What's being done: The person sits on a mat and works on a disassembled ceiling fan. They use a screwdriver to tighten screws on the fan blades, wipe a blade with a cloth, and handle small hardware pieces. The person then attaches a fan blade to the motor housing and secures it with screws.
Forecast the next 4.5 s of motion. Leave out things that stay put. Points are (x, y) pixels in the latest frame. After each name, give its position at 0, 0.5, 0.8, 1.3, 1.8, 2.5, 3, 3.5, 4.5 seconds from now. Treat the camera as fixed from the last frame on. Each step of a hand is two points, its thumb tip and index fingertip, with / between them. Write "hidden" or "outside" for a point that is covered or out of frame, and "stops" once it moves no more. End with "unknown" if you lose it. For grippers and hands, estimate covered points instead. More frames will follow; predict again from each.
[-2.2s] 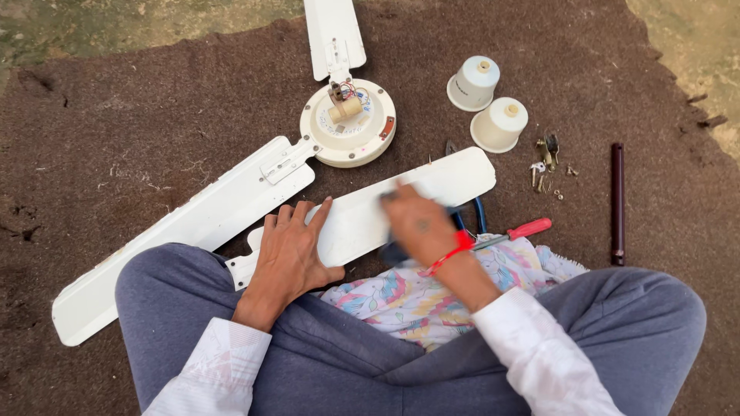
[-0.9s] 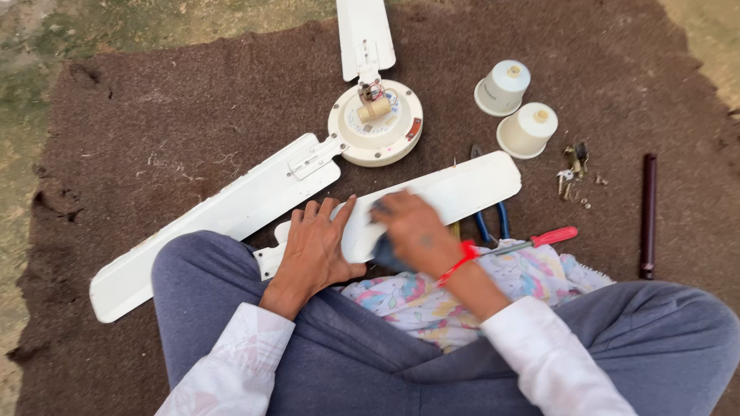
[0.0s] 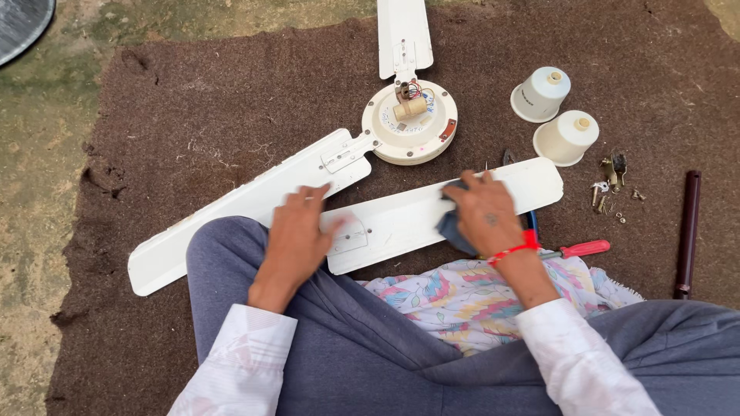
dark blue-grey cloth: (454, 221) (411, 252) (441, 226) (357, 224) (327, 224) (381, 235) (418, 242) (422, 257) (386, 234)
left hand: (356, 225)/(331, 187) (320, 217)/(321, 216) (319, 201)/(323, 208) (297, 187)/(324, 210) (288, 184)/(326, 200) (292, 187)/(341, 204) (319, 196)/(336, 204) (324, 203)/(337, 210) (322, 205)/(335, 209)
right hand: (460, 211)/(441, 194) (416, 243)/(404, 234) (449, 210)/(436, 190) (365, 223)/(345, 210) (340, 226)/(312, 210) (387, 234)/(364, 215) (430, 252)/(401, 237) (433, 259)/(407, 242) (373, 236)/(362, 224)

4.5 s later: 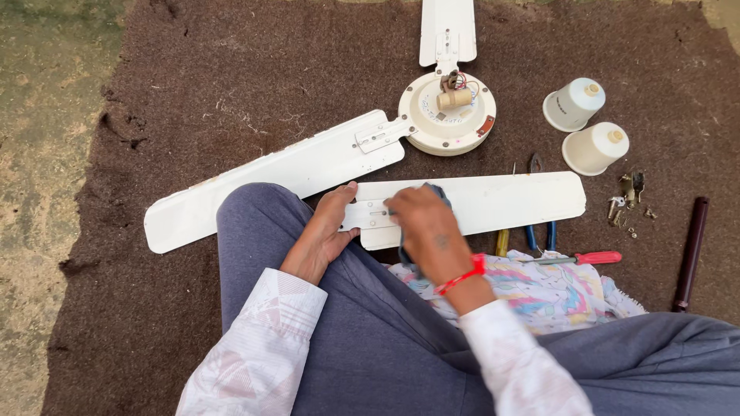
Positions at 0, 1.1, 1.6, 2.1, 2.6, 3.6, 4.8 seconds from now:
detached white fan blade: (462, 206) (455, 210) (458, 208) (489, 200) (480, 193) (462, 188) (458, 193)
dark blue-grey cloth: (421, 220) (499, 223) (479, 211) (529, 166) (499, 186) (446, 190) (483, 201)
left hand: (353, 184)/(364, 190) (349, 182)/(360, 186) (351, 182)/(364, 182) (349, 149)/(385, 152) (391, 192)/(389, 169) (356, 167)/(374, 175) (350, 171)/(366, 178)
right hand: (406, 220)/(397, 207) (497, 200)/(492, 190) (436, 249)/(438, 200) (505, 207)/(477, 195) (477, 185)/(468, 166) (429, 193)/(425, 169) (469, 209)/(459, 192)

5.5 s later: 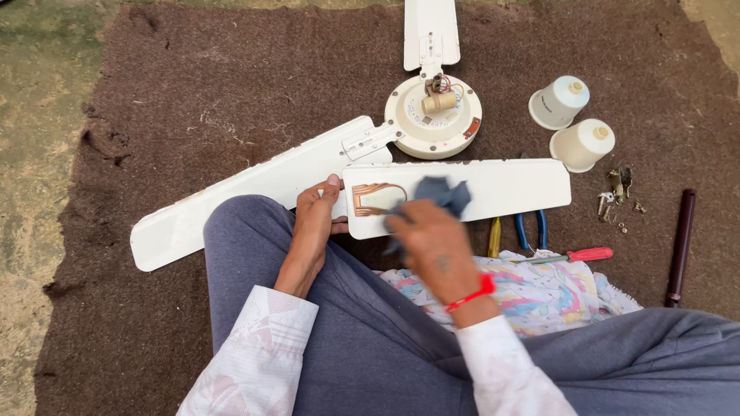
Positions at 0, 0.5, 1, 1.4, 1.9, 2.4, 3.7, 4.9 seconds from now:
detached white fan blade: (446, 194) (444, 196) (445, 197) (447, 199) (447, 194) (451, 193) (467, 190) (470, 188)
dark blue-grey cloth: (432, 200) (508, 195) (471, 190) (443, 202) (517, 203) (508, 194) (510, 204) (490, 212)
left hand: (333, 177)/(352, 186) (335, 178)/(354, 186) (336, 179)/(354, 188) (336, 178)/(352, 185) (336, 177)/(357, 186) (335, 178)/(356, 185) (351, 174)/(370, 184) (351, 180)/(366, 186)
right hand: (415, 244)/(391, 223) (510, 180)/(518, 168) (467, 190)/(459, 164) (439, 219)/(427, 185) (515, 200)/(519, 179) (503, 196)/(504, 173) (504, 202)/(521, 185) (485, 226)/(495, 200)

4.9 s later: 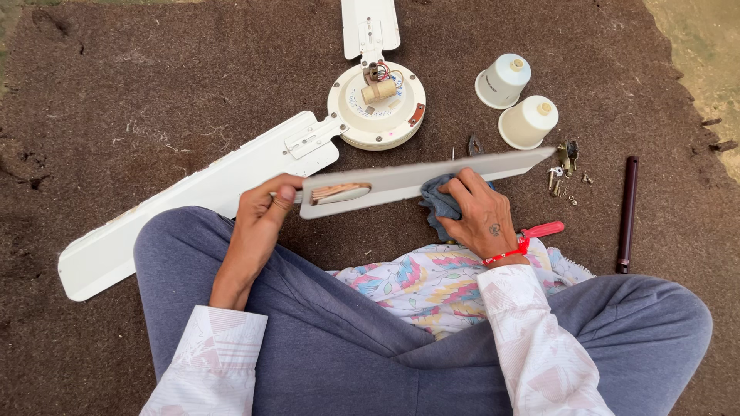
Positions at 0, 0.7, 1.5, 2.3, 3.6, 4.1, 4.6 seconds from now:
detached white fan blade: (416, 180) (400, 181) (401, 179) (391, 179) (394, 183) (395, 185) (391, 188)
dark blue-grey cloth: (442, 202) (505, 168) (494, 162) (455, 193) (380, 200) (314, 200) (405, 194)
left hand: (290, 183)/(311, 187) (256, 167)/(280, 178) (256, 166)/(279, 177) (256, 166)/(279, 176) (262, 169)/(285, 178) (252, 165)/(290, 184) (262, 168)/(290, 185)
right hand: (439, 217)/(445, 190) (512, 170)/(508, 149) (503, 169)/(490, 146) (476, 201)/(450, 185) (388, 227)/(359, 204) (320, 221)/(282, 192) (397, 204)/(387, 180)

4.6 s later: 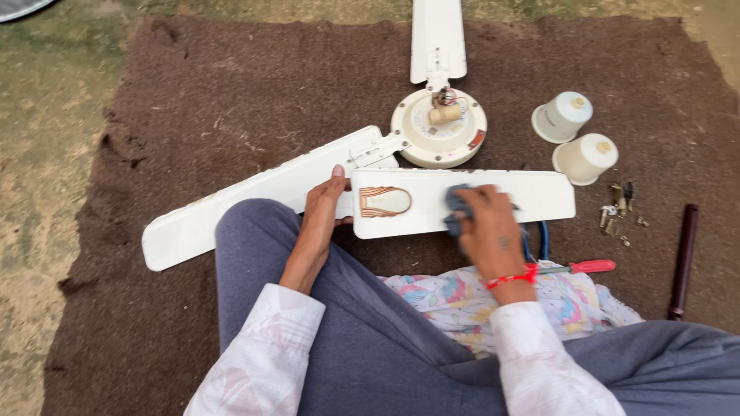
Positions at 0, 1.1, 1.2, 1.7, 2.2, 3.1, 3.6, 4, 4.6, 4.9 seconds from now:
detached white fan blade: (453, 200) (480, 210) (488, 194) (479, 185) (461, 194) (460, 195) (459, 195) (461, 193) (459, 192) (452, 185)
dark blue-grey cloth: (461, 208) (434, 247) (434, 247) (434, 247) (434, 247) (404, 262) (498, 187) (456, 190) (462, 208) (512, 214)
left hand: (338, 168)/(356, 187) (378, 168)/(390, 182) (388, 158)/(401, 171) (353, 164)/(369, 177) (349, 170)/(366, 176) (352, 172)/(365, 179) (353, 171)/(368, 179) (352, 170)/(367, 179) (351, 168)/(361, 173) (343, 167)/(355, 171)
right hand: (459, 215)/(453, 191) (511, 301)/(472, 266) (517, 305)/(478, 270) (476, 349)/(445, 326) (447, 223)/(450, 176) (421, 286)/(415, 264) (500, 201)/(508, 179) (469, 222)/(449, 191) (467, 234)/(439, 210) (520, 225)/(512, 203)

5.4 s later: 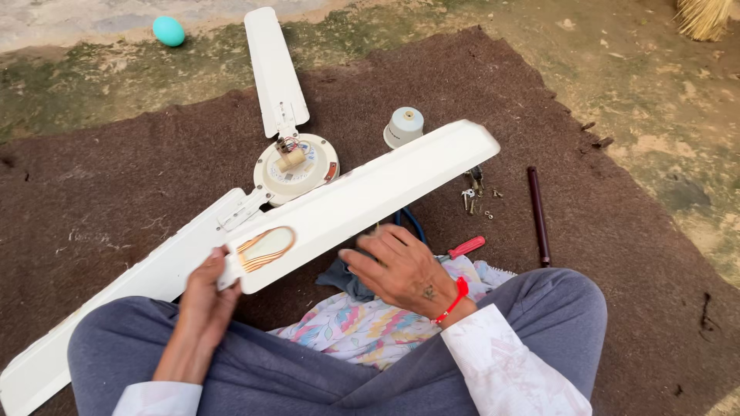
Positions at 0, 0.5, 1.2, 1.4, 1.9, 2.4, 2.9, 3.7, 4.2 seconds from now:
detached white fan blade: (358, 200) (479, 184) (467, 219) (466, 207) (390, 213) (397, 235) (410, 253) stops
left hand: (215, 251)/(234, 247) (309, 225)/(327, 227) (326, 227)/(337, 222) (313, 232)/(293, 205) (320, 268)/(320, 238) (338, 250)/(343, 241) (320, 266)/(332, 265) (316, 291)/(294, 287) (294, 286)/(284, 273)
right hand: (358, 268)/(349, 249) (420, 223)/(407, 213) (444, 216)/(425, 203) (434, 213)/(422, 203) (356, 256)/(341, 234) (366, 265)/(359, 255) (425, 232)/(415, 223) (483, 198)/(483, 190) (486, 200)/(488, 192)

